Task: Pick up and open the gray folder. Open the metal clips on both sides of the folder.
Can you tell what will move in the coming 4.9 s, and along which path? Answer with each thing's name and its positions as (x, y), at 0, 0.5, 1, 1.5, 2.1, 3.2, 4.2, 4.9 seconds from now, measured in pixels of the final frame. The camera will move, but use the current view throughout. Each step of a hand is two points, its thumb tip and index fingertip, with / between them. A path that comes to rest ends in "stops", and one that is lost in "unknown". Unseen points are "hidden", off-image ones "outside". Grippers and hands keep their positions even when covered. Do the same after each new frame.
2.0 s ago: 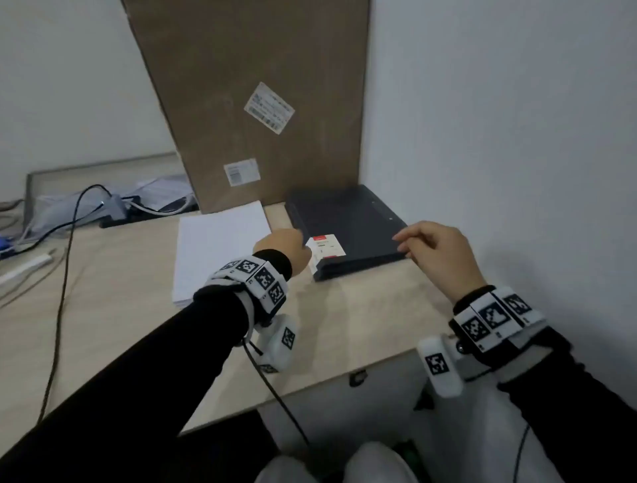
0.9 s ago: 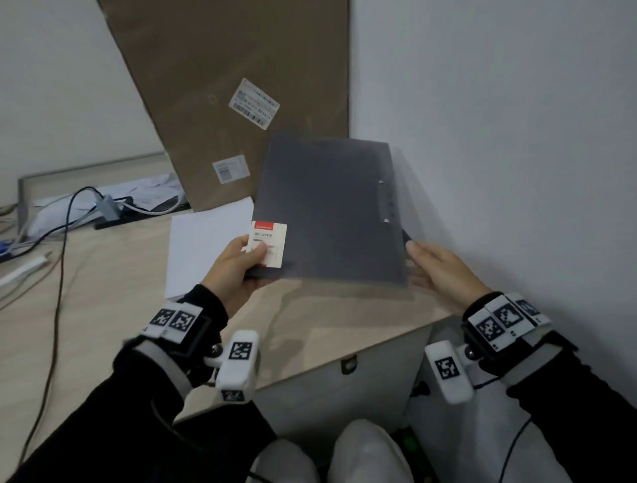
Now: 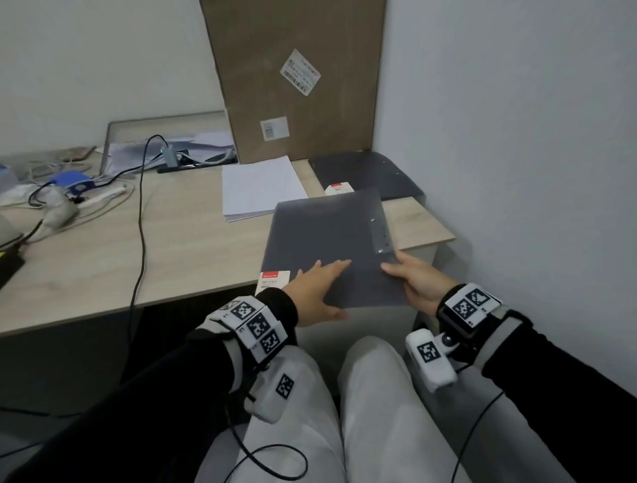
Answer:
gray folder with metal clips: (330, 249) (301, 255) (250, 268) (257, 276) (261, 285) (247, 304) (248, 302) (258, 291)
left hand: (349, 313)/(348, 256) (253, 222)/(242, 193) (118, 283)/(28, 250) (281, 263)/(277, 252) (290, 266)/(282, 241) (271, 237)/(262, 220) (305, 223)/(303, 209) (236, 282)/(233, 248)
right hand: (382, 261)/(368, 254) (392, 290)/(388, 256) (382, 286)/(375, 252) (379, 281)/(371, 260) (347, 223)/(340, 218) (307, 258)/(307, 223) (306, 259)/(308, 223) (287, 249)/(287, 219)

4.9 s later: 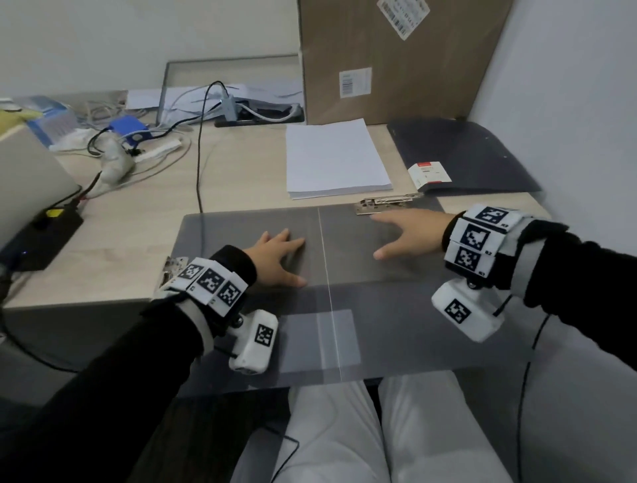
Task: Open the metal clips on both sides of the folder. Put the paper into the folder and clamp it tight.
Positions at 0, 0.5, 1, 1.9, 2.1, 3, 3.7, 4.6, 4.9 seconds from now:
gray folder with metal clips: (326, 294) (336, 289) (341, 288) (341, 288) (341, 288) (324, 276) stops
left hand: (304, 283)/(301, 237) (263, 245)/(255, 208) (170, 310)/(191, 250) (171, 226)/(181, 246) (185, 229)/(182, 243) (247, 209)/(247, 211) (305, 170)/(293, 171) (295, 157)/(286, 157) (295, 151)/(296, 152)
right hand: (373, 254)/(372, 211) (298, 270)/(307, 221) (297, 283)/(300, 227) (297, 282)/(301, 226) (297, 283)/(302, 226) (287, 266)/(295, 217) (368, 189)/(376, 176) (371, 192)/(378, 189) (371, 190)/(378, 188)

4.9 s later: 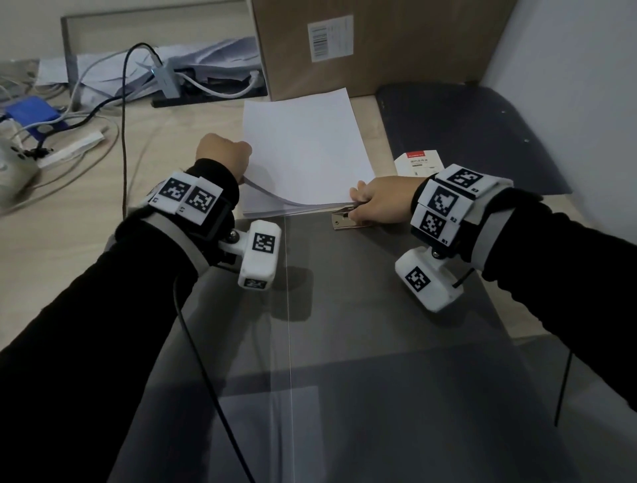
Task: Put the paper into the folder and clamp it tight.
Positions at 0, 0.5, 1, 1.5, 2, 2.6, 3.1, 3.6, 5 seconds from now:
sheaf of white paper: (305, 149) (301, 142) (340, 99) (367, 117) (372, 167) (385, 328) (388, 339) (380, 334) (390, 340)
left hand: (246, 152)/(247, 154) (253, 160)/(261, 161) (249, 167)/(265, 149) (294, 159)/(293, 136) (314, 217)/(323, 210) (299, 295)/(304, 303) (298, 296)/(296, 311) (291, 296)/(289, 311) (300, 305)/(300, 307)
right hand: (353, 207)/(363, 198) (347, 201)/(360, 200) (403, 139)/(393, 133) (456, 197)/(450, 161) (477, 207)/(461, 201) (476, 309)/(492, 322) (478, 310)/(486, 318) (489, 302)/(467, 269) (487, 322)/(472, 289)

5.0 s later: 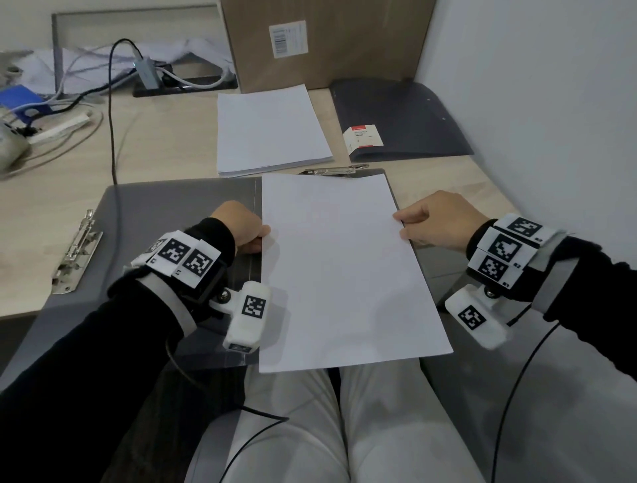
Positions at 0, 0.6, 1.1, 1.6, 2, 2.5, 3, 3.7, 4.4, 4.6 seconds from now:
sheaf of white paper: (340, 264) (339, 257) (337, 254) (335, 255) (335, 254) (332, 258) (330, 257) (335, 258) stops
left hand: (266, 230)/(266, 227) (262, 221)/(259, 223) (266, 217)/(264, 213) (267, 216)/(259, 213) (268, 218)/(262, 209) (265, 221)/(266, 223) (272, 226)/(265, 235) (287, 190)/(293, 186) (278, 203)/(298, 192) (281, 205)/(298, 191)
right hand: (403, 231)/(395, 214) (408, 236)/(413, 222) (411, 232)/(404, 224) (408, 234)/(395, 220) (383, 246)/(385, 207) (384, 378)/(354, 287) (388, 351)/(369, 273) (346, 195)/(363, 174) (324, 180)/(314, 144) (321, 187)/(303, 153)

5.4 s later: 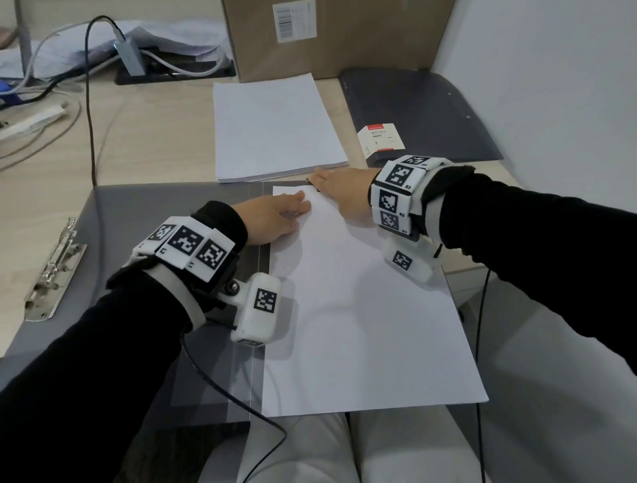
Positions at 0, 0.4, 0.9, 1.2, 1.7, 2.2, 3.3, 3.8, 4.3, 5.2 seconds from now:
gray folder with metal clips: (263, 289) (263, 289) (263, 289) (263, 289) (263, 289) (263, 289) (259, 285) (351, 276) (346, 295) (352, 278)
sheaf of white paper: (356, 291) (356, 291) (356, 291) (356, 291) (356, 291) (356, 291) (373, 322) (457, 324) (481, 323) (435, 317)
sheaf of white paper: (276, 127) (276, 127) (276, 127) (273, 127) (274, 126) (262, 98) (423, 159) (462, 147) (318, 194) (241, 111)
left hand: (294, 223)/(311, 203) (295, 218)/(311, 202) (214, 159)/(212, 155) (214, 161)/(218, 161) (216, 141)/(220, 140) (214, 124)/(224, 128) (319, 324)/(302, 266) (348, 309)/(371, 271) (181, 242)/(197, 233) (157, 189)/(178, 180)
right hand: (344, 199)/(314, 173) (344, 190)/(331, 177) (327, 160)/(327, 166) (325, 159)/(325, 165) (320, 170)/(323, 169) (328, 133)/(319, 132) (497, 243)/(481, 222) (539, 232)/(524, 214) (400, 241)/(381, 229) (317, 174)/(315, 175)

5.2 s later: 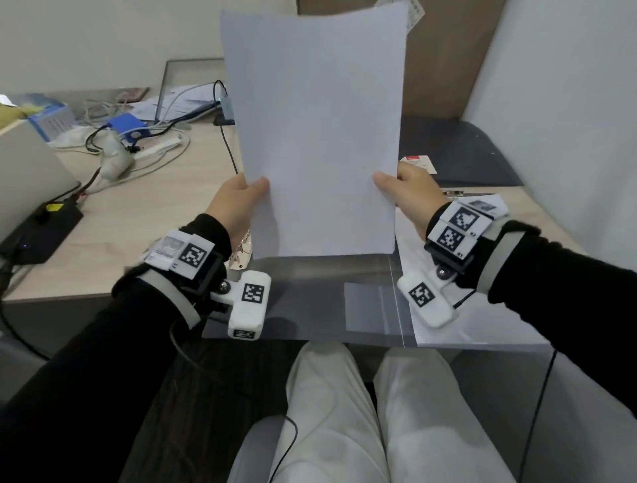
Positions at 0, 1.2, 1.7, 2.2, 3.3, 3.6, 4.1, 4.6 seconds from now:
sheaf of white paper: (318, 137) (308, 251) (306, 256) (305, 257) (313, 267) (313, 267) (316, 265) (312, 258)
left hand: (265, 180)/(277, 177) (242, 232)/(247, 222) (243, 234)/(254, 226) (244, 236)/(256, 225) (253, 257)/(249, 217) (254, 258)/(250, 216) (255, 258)/(251, 217) (254, 260)/(252, 223)
right hand: (372, 175)/(369, 180) (357, 260)/(366, 258) (355, 262)/(375, 263) (351, 267)/(380, 269) (289, 203)/(290, 181) (279, 204)/(278, 183) (283, 195)/(282, 177) (369, 237)/(371, 237)

